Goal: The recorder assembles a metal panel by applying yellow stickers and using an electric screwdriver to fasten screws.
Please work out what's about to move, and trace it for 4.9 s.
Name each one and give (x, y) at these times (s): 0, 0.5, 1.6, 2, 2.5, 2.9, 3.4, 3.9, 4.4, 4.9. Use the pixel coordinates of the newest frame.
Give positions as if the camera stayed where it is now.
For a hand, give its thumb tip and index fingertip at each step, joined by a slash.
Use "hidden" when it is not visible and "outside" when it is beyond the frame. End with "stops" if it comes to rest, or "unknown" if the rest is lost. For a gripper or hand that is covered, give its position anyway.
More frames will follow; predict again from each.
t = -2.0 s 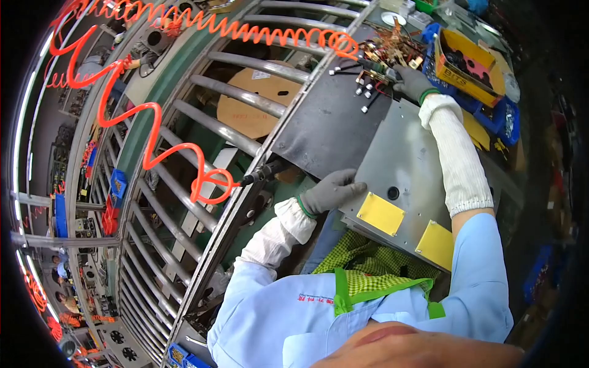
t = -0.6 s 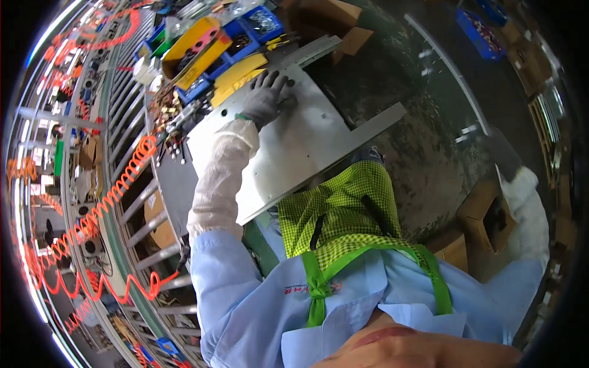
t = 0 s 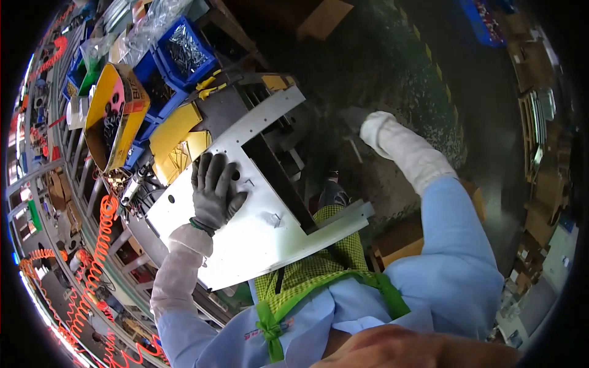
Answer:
bare curved metal panel: (244, 218) (238, 212) (229, 219) (229, 219) (229, 219) (229, 219) (229, 219) (229, 221) (232, 213) (233, 208)
black rubber grommet: hidden hidden hidden (145, 207) (211, 199) (240, 159) (242, 151) (248, 154) (246, 148) (244, 151)
left hand: (245, 193)/(232, 163) (260, 193)/(250, 162) (101, 143)/(100, 131) (145, 211)/(143, 201) (211, 197)/(206, 180) (239, 169)/(234, 158) (242, 170)/(236, 153) (244, 172)/(244, 157) (246, 163)/(241, 150) (248, 168)/(242, 156)
right hand: (336, 119)/(335, 118) (281, 81)/(278, 75) (121, 91)/(117, 85) (148, 88)/(144, 80) (241, 170)/(238, 161) (253, 148)/(251, 139) (249, 147)/(250, 132) (264, 143)/(251, 127) (260, 142)/(249, 131) (257, 141)/(250, 133)

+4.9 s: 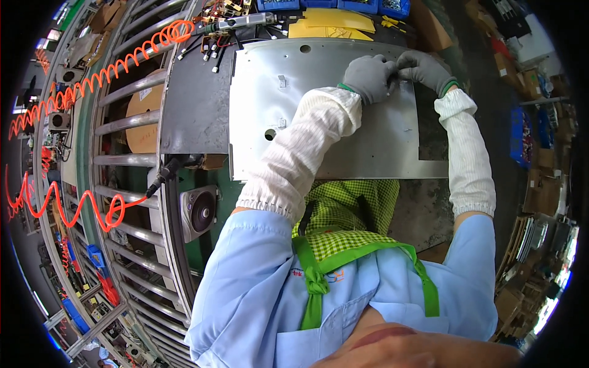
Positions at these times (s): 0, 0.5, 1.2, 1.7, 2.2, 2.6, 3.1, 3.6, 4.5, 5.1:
bare curved metal panel: (337, 109) (337, 107) (315, 117) (321, 109) (326, 106) stops
black rubber grommet: hidden hidden (275, 120) (273, 130) (270, 133) (279, 124) (278, 124) (279, 121) (280, 125) (274, 122)
left hand: (391, 82)/(390, 72) (392, 66)/(388, 55) (239, 122)/(248, 96) (275, 159)/(265, 136) (274, 158)/(265, 134) (274, 158)/(270, 128) (273, 160)/(271, 129) (277, 145)/(275, 118) (280, 146)/(276, 121) (274, 151)/(270, 127)
right hand: (401, 74)/(399, 67) (398, 70)/(398, 64) (293, 133)/(282, 123) (279, 134)/(278, 129) (281, 133)/(280, 127) (284, 125)/(282, 108) (291, 125)/(288, 112) (288, 122)/(291, 112) (287, 119)/(288, 111) (283, 121)/(283, 109)

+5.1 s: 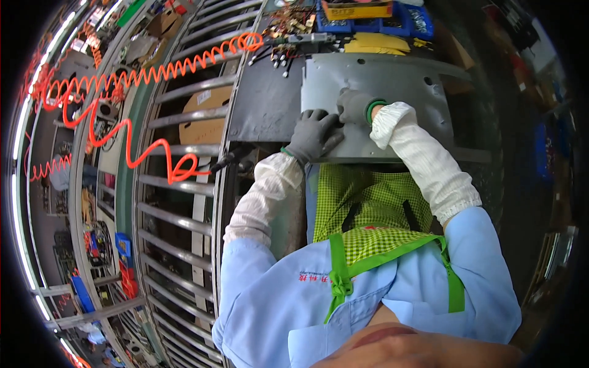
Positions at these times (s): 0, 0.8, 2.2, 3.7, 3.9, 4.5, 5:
long yellow label: hidden (381, 39) (417, 137) (417, 142) stops
small yellow label: hidden hidden hidden (357, 47) (355, 42) (330, 26) (334, 131)
left hand: (340, 137)/(337, 118) (331, 138)/(340, 117) (359, 54)/(357, 40) (353, 37)/(354, 36) (352, 37)/(351, 33) (321, 24)/(325, 22) (324, 142)/(327, 130)
right hand: (344, 118)/(343, 110) (400, 54)/(398, 44) (452, 148)/(446, 137) (365, 53)/(369, 48) (360, 53)/(363, 50) (350, 50)/(355, 48) (362, 39)/(363, 30)

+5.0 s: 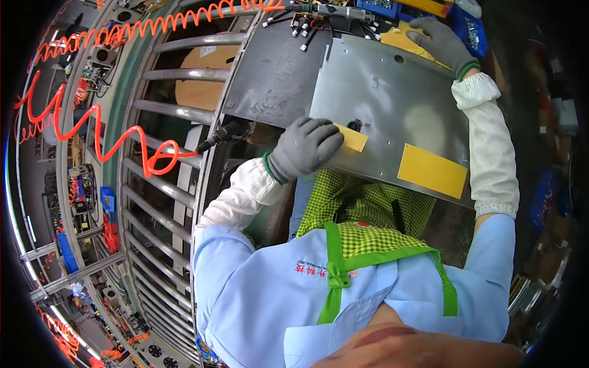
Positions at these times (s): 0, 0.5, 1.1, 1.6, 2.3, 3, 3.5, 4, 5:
small yellow label: (347, 137) (356, 152) (351, 153) stops
silver power screwdriver: (342, 11) (342, 11) outside (495, 64) (557, 121) (558, 110) (558, 105) (558, 133) (554, 170)
handful of small silver screws: hidden hidden hidden hidden hidden hidden (475, 24) (461, 52) (448, 120)
left hand: (333, 147)/(340, 135) (355, 169)/(353, 156) (324, 92)/(318, 66) (535, 40)/(530, 32) (472, 40)/(473, 33) (472, 23)/(469, 20) (480, 26)/(476, 26) (460, 40)/(466, 46) (450, 106)/(451, 113)
right hand: (412, 35)/(416, 24) (378, 23)/(380, 9) outside (454, 74)/(464, 63) (542, 108)/(553, 101) (540, 104)/(546, 93) (544, 97)/(544, 95) (540, 119)/(539, 111) (549, 147)/(557, 123)

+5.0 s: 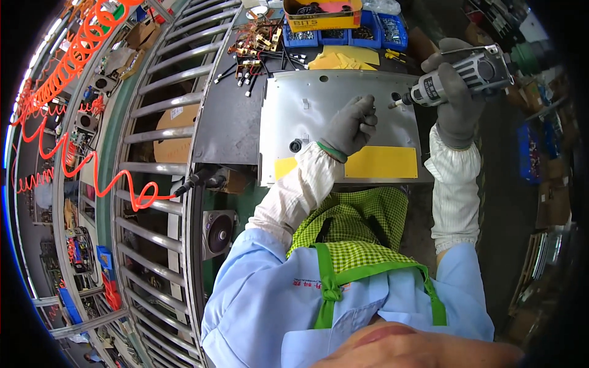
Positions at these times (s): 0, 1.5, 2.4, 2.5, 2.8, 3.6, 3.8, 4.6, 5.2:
silver power screwdriver: (458, 81) (461, 128) (459, 149) (460, 148) (460, 141) (454, 126) (457, 127) (452, 125) (450, 125)
handful of small silver screws: (370, 110) (407, 144) hidden hidden hidden hidden hidden hidden hidden
left hand: (367, 98)/(370, 103) (410, 147)/(410, 146) (385, 172)/(377, 149) (386, 172)/(378, 149) (385, 170)/(377, 148) (340, 154)/(342, 139) (338, 162)/(342, 143) (344, 163)/(341, 145) (343, 162)/(341, 145)
right hand: (446, 69)/(444, 44) (447, 125)/(455, 114) (454, 142)/(451, 125) (456, 138)/(452, 122) (450, 134)/(453, 120) (438, 119)/(446, 112) (437, 121)/(446, 111) (435, 119)/(445, 109) (432, 120)/(440, 111)

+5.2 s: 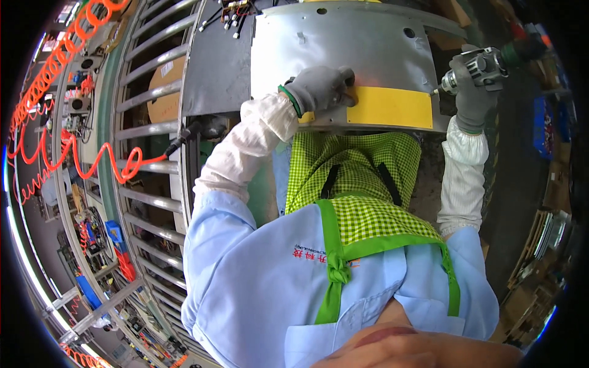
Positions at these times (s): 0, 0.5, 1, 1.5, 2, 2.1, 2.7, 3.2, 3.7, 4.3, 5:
silver power screwdriver: (477, 71) (486, 56) (420, 10) (411, 23) (408, 59) (413, 63) (387, 41) (389, 52) (383, 50) (374, 44) (373, 38)
handful of small silver screws: hidden (319, 61) (333, 71) (333, 72) (342, 73) (345, 75) hidden hidden hidden (318, 73) hidden
left hand: (348, 103)/(345, 84) (311, 37)/(327, 42) (320, 57)/(338, 51) (320, 50)/(338, 64) (328, 56)/(342, 67) (330, 58)/(345, 70) (352, 77)/(350, 83) (353, 79)/(351, 84) (353, 76)/(350, 82) (320, 57)/(333, 63) (271, 53)/(287, 44)
right hand: (454, 61)/(464, 52) (454, 43)/(469, 27) (406, 2)/outside (404, 7)/outside (393, 53)/(403, 8) (399, 55)/(409, 11) (361, 43)/(367, 27) (364, 54)/(364, 32) (353, 57)/(359, 33) (345, 49)/(352, 44) (345, 52)/(349, 31)

